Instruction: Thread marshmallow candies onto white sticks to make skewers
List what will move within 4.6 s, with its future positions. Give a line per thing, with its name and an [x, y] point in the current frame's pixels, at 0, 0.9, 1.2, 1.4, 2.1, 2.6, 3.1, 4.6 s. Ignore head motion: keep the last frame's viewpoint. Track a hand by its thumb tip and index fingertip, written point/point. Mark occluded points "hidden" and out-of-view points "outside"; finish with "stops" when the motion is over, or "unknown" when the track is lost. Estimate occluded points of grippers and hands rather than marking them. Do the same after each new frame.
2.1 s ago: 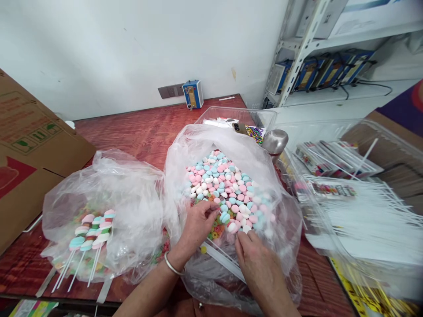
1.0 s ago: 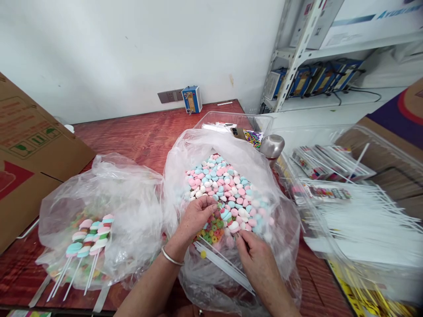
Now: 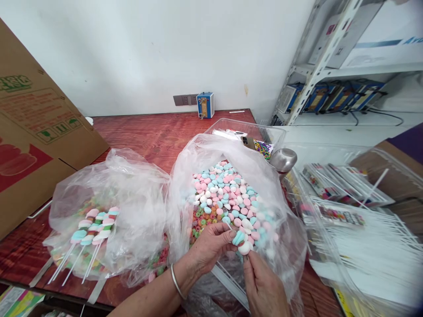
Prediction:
white skewer stick with candies: [243, 245] [248, 237] [248, 237] [248, 237] [250, 216] [240, 243] [238, 244] [207, 244]
blue marshmallow: hidden hidden hidden hidden [235, 221] [225, 208] [226, 212] [198, 215]
left hand: [236, 230]/[237, 235] [222, 195]/[225, 189] [228, 198]/[229, 195] [227, 196]/[228, 194] [243, 228]/[237, 218] [229, 214]/[225, 203] [231, 219]/[228, 208] [183, 219]/[197, 213]
right hand: [244, 259]/[237, 259] [251, 247]/[241, 251] [252, 247]/[240, 251] [252, 248]/[240, 251] [243, 227]/[239, 223] [244, 258]/[239, 272] [241, 254]/[236, 264] [210, 272]/[207, 257]

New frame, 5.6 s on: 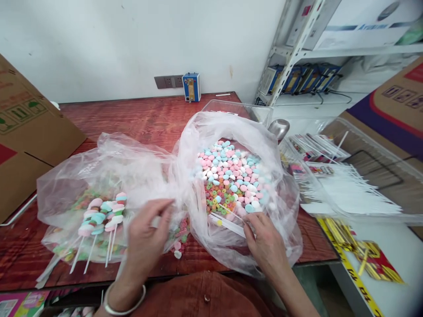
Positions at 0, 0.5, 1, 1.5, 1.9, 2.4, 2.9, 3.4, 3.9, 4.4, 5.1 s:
white skewer stick with candies: [239, 220] [278, 228] [278, 219] [278, 213] [270, 206] [273, 210] [278, 207] [260, 207] [252, 210] [252, 215] [233, 199]
blue and white marshmallow: hidden hidden hidden hidden hidden [258, 205] [261, 201] [243, 193] [242, 194] [248, 206] [233, 199]
left hand: [172, 209]/[173, 200] [254, 243]/[265, 238] [249, 208]/[254, 209] [234, 185]/[238, 185] [256, 199]/[257, 202] [253, 208]/[259, 204] [268, 206]/[260, 198] [249, 196]/[242, 190] [246, 198]/[243, 190] [249, 211]/[252, 203] [222, 187]/[221, 187]
right hand: [247, 223]/[242, 225] [280, 226]/[270, 220] unknown

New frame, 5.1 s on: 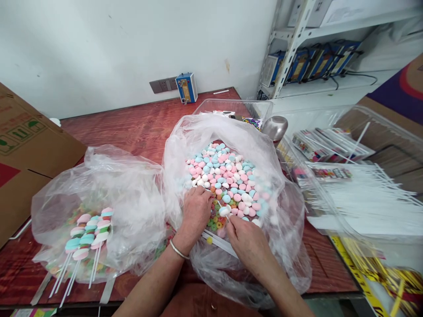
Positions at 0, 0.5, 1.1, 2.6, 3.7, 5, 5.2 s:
white skewer stick with candies: [225, 211] [229, 212] [227, 216] [232, 223] [269, 215] [249, 200] [248, 203]
blue and white marshmallow: [225, 211] [229, 212] [227, 216] [232, 222] [269, 215] [249, 198] [248, 203]
left hand: [212, 198]/[213, 197] [214, 199]/[217, 199] [217, 204]/[223, 201] [231, 213]/[224, 213] [240, 206]/[246, 208] [243, 213]/[240, 200] [237, 206]/[233, 197]
right hand: [231, 222]/[230, 233] [236, 223]/[236, 234] [234, 227]/[234, 240] [239, 235]/[233, 239] [267, 223]/[262, 230] [240, 208]/[238, 209] [245, 215]/[242, 223]

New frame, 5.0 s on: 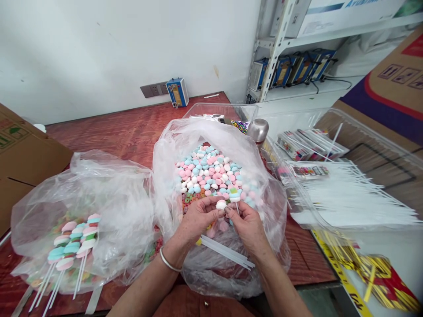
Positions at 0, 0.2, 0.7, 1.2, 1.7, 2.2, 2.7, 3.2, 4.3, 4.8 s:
white skewer stick with candies: [235, 199] [233, 202] [228, 227] [227, 225] [227, 228] [220, 220] [219, 220] [226, 225] [217, 220] [216, 223]
blue and white marshmallow: [235, 197] [233, 202] [229, 228] [228, 226] [228, 229] [223, 224] [221, 223] [228, 227] [219, 223] [218, 225]
white and pink marshmallow: [221, 205] [216, 203] [216, 202] [219, 206] [223, 218] [215, 213] [213, 213] [221, 217] [212, 213] [211, 215]
left hand: [228, 212]/[226, 200] [223, 206]/[220, 197] [221, 208]/[218, 197] [224, 212]/[222, 203] [220, 223]/[229, 215] [197, 201]/[201, 203] [209, 206]/[209, 205] [213, 206]/[221, 211] [204, 200]/[203, 201] [211, 203]/[218, 205]
right hand: [226, 207]/[225, 209] [230, 214]/[229, 222] [231, 236]/[232, 255] [229, 233]/[220, 240] [226, 234]/[219, 238] [230, 232]/[226, 241] [229, 231]/[227, 243] [236, 247]/[230, 238] [227, 235]/[222, 242] [228, 238]/[220, 227]

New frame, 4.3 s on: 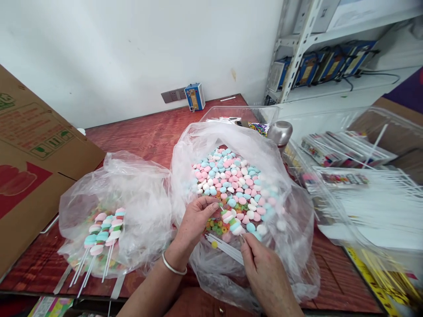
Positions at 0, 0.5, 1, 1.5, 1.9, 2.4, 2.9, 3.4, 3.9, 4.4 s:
white skewer stick with candies: [233, 225] [233, 227] [244, 219] [271, 213] [274, 213] [276, 213] [271, 211] [260, 219] [251, 229] [250, 225]
blue and white marshmallow: [236, 228] [234, 230] [244, 223] [271, 216] [275, 217] [276, 217] [271, 214] [262, 223] [253, 235] [250, 230]
white and pink marshmallow: [228, 217] [227, 219] [242, 212] [268, 203] [272, 204] [274, 205] [269, 201] [256, 209] [248, 220] [248, 217]
pink and white marshmallow: hidden hidden hidden hidden hidden [256, 206] [256, 216] [241, 203] [239, 201] [243, 207]
left hand: [221, 203]/[220, 204] [228, 206]/[236, 209] [236, 204]/[241, 203] [244, 201]/[244, 202] [253, 203]/[256, 205] [256, 209]/[260, 210] [266, 226]/[263, 211] [246, 205]/[244, 199] [243, 205]/[241, 197] [244, 211]/[244, 201]
right hand: [244, 241]/[239, 247] [246, 244]/[236, 232] [247, 229]/[241, 237] [268, 224]/[264, 228] [272, 225]/[267, 229] [273, 225]/[264, 224] [262, 221]/[260, 214] [263, 235]/[257, 242] [257, 243]/[248, 251] [250, 237]/[241, 241]

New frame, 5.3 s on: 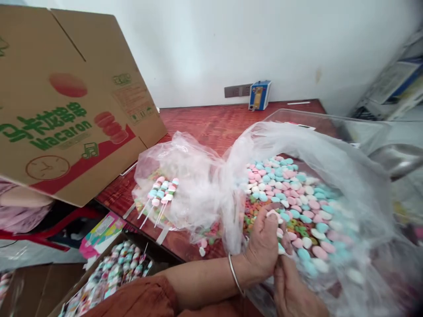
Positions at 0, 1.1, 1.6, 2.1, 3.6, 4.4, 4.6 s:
white skewer stick with candies: [280, 240] [154, 192] stops
white stick: hidden [276, 251] [277, 235] [368, 267] [322, 242] [338, 250] [333, 249]
blue and white marshmallow: [280, 249] [152, 194] stops
white and pink marshmallow: [279, 233] [157, 187] stops
pink and white marshmallow: [273, 216] [161, 180] stops
left hand: [271, 209]/[274, 205] [265, 242]/[264, 229] [260, 236]/[267, 237] [287, 229]/[295, 233] [278, 201]/[283, 197] [319, 244]/[316, 226] [319, 245]/[317, 227]
right hand: [271, 264]/[263, 248] [298, 279]/[289, 273] [323, 286]/[313, 275] [367, 279]/[350, 262] [334, 265]/[313, 256] [320, 239]/[314, 246] [320, 237]/[312, 245]

